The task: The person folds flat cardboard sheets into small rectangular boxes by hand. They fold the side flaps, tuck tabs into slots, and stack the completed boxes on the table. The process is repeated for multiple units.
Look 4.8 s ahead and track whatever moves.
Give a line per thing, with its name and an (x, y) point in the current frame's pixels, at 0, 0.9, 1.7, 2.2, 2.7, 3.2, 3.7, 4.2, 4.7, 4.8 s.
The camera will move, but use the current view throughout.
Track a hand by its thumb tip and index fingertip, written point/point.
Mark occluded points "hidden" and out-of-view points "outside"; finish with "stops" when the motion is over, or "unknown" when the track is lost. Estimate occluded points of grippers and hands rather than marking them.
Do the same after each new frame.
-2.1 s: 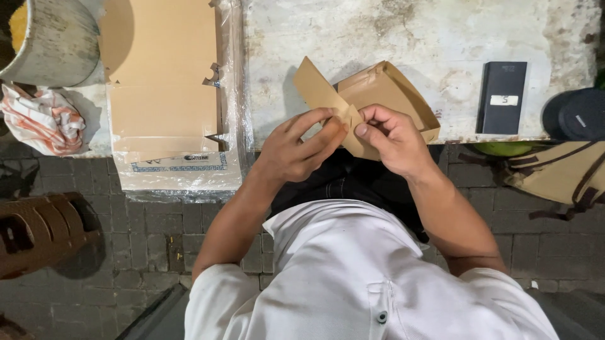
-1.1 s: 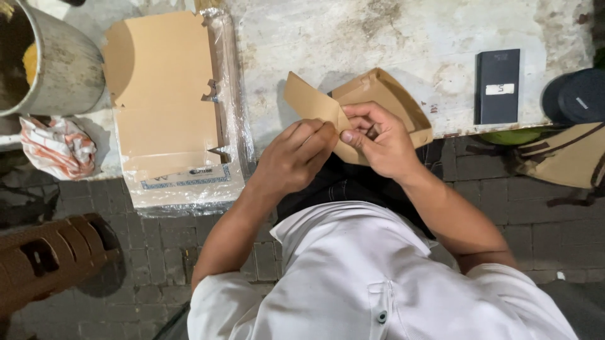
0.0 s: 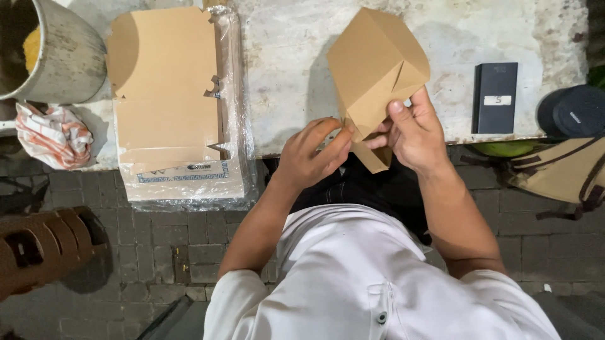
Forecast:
brown cardboard box: (376, 80) (366, 86) (364, 105) (384, 104) (371, 111) (384, 107) (400, 84) (397, 88) (385, 98) (386, 98)
left hand: (347, 138)/(352, 131) (352, 140)/(346, 118) (341, 148)/(344, 134) (357, 151)/(355, 122) (359, 144)/(356, 129) (352, 160)/(341, 146) (359, 137)/(344, 138) (359, 133)/(344, 138) (366, 132)/(347, 135) (366, 132)/(349, 134)
right hand: (397, 103)/(393, 86) (402, 110)/(391, 100) (404, 115)/(377, 119) (379, 139)/(384, 112) (373, 146)/(374, 129) (382, 147)/(379, 131) (384, 145)/(378, 132) (380, 147)/(377, 131) (379, 146)/(379, 123) (378, 146)/(379, 121)

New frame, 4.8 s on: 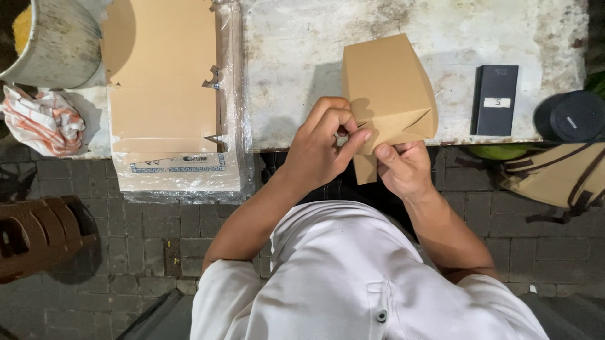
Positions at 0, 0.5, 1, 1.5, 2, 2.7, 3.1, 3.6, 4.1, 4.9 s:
brown cardboard box: (389, 94) (379, 88) (379, 94) (375, 105) (368, 109) (351, 80) (335, 101) (344, 107) (325, 127) (327, 113)
left hand: (368, 128)/(351, 129) (366, 125)/(351, 127) (364, 125)/(364, 124) (359, 124)/(361, 119) (351, 127)/(355, 117) (329, 158)/(314, 88) (315, 107)/(289, 90) (301, 123)/(308, 89) (290, 118)/(330, 101) (302, 153)/(312, 120)
right hand: (378, 143)/(380, 119) (372, 144)/(372, 122) (368, 147)/(369, 132) (375, 136)/(373, 115) (368, 129)/(363, 108) (338, 148)/(332, 137) (332, 155)/(328, 155) (371, 124)/(386, 88) (355, 147)/(346, 109) (400, 108)/(417, 65)

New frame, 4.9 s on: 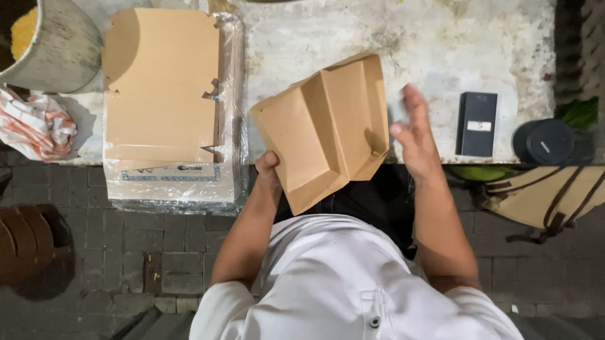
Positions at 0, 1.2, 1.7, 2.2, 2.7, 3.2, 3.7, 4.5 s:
brown cardboard box: (323, 127) (325, 112) (341, 106) (340, 103) (341, 99) (347, 98) (348, 100) (345, 105)
left hand: (298, 164)/(309, 133) (318, 120)/(289, 92) (349, 164)/(327, 107) (344, 153)/(334, 114) (332, 150)/(316, 114) (334, 149)/(329, 129) (337, 146)/(337, 138) (338, 141)/(340, 135)
right hand: (393, 125)/(409, 87) (344, 168)/(357, 132) (363, 153)/(374, 119) (372, 134)/(377, 110) (380, 133)/(387, 111) (377, 139)/(388, 109) (359, 147)/(376, 116) (351, 150)/(362, 122)

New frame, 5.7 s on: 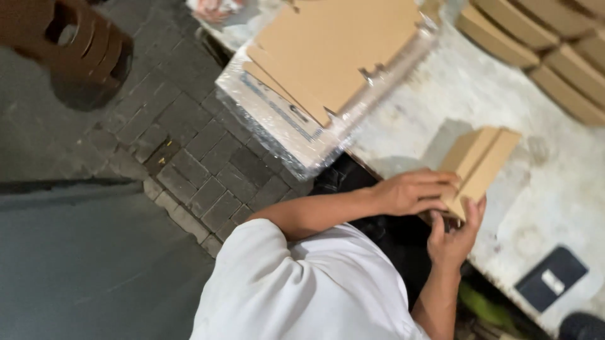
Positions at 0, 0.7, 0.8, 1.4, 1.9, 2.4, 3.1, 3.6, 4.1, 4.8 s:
brown cardboard box: (477, 168) (472, 179) (472, 178) (449, 165) (490, 146) outside hidden hidden hidden hidden
left hand: (445, 207)/(456, 191) (429, 200)/(444, 190) (428, 200)/(442, 193) (441, 171)/(440, 130) (462, 137)/(486, 90) outside (399, 42)/(398, 24) (357, 106)/(359, 92) (367, 112)/(369, 94) outside
right hand: (434, 210)/(472, 199) (426, 214)/(473, 211) (424, 213)/(468, 211) (452, 213)/(445, 216) (464, 204)/(452, 202) (454, 199)/(461, 186) (453, 196)/(456, 187) outside outside outside

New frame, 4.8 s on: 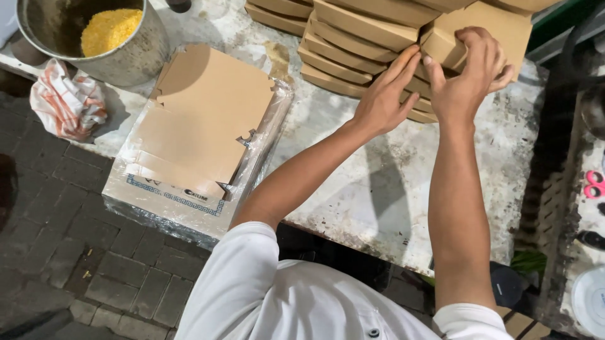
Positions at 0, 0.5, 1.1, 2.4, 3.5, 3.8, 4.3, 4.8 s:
die-cut cardboard sheet: (203, 121) (203, 121) (203, 121) (280, 134) (355, 177) (344, 173) stops
brown cardboard box: (477, 40) (474, 38) (478, 75) (478, 75) hidden hidden hidden hidden
left hand: (417, 92)/(419, 52) (401, 116)/(407, 87) (246, 189)/(218, 157) (289, 204)/(295, 202) (302, 217)/(292, 200) (295, 211)/(284, 192) (306, 210)/(303, 195) (298, 205)/(306, 185)
right hand: (430, 55)/(455, 43) (418, 65)/(441, 40) (387, 160)/(412, 146) (373, 190)/(358, 180) (381, 221)/(391, 213) (363, 227)/(371, 211) (351, 225)/(356, 209) (347, 227)/(355, 210)

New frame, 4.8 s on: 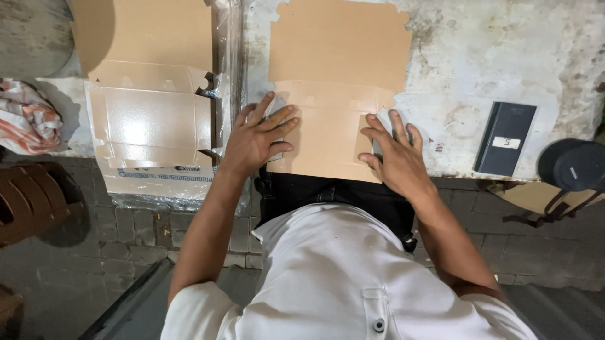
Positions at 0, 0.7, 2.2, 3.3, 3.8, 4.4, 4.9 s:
die-cut cardboard sheet: (336, 87) (333, 96) (339, 83) (346, 70) (348, 67) (345, 69) (344, 81)
left hand: (294, 149)/(297, 121) (269, 170)/(260, 169) (304, 157)/(306, 151) (316, 134)/(312, 134) (316, 129)/(329, 124) (325, 149)/(339, 134) (290, 152)/(270, 128)
right hand: (360, 157)/(366, 133) (384, 192)/(389, 180) (369, 159)/(372, 146) (378, 137)/(379, 138) (377, 129)/(382, 124) (340, 168)/(351, 125) (405, 143)/(433, 119)

